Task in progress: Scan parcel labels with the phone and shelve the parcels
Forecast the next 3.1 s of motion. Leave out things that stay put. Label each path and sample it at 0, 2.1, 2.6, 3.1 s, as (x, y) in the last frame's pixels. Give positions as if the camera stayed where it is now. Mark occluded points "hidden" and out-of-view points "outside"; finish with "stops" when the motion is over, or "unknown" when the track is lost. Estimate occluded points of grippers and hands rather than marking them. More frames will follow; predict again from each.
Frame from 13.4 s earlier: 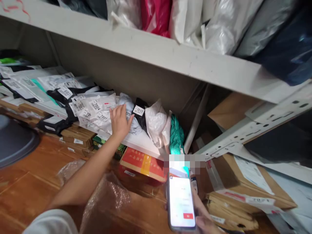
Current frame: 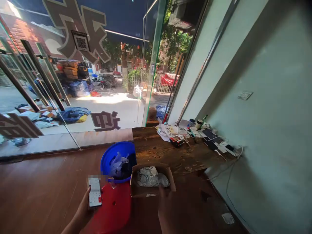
smartphone: (95, 192) hidden (88, 215) (78, 208)
crumpled silvery wrapper: hidden hidden (108, 195) (118, 163)

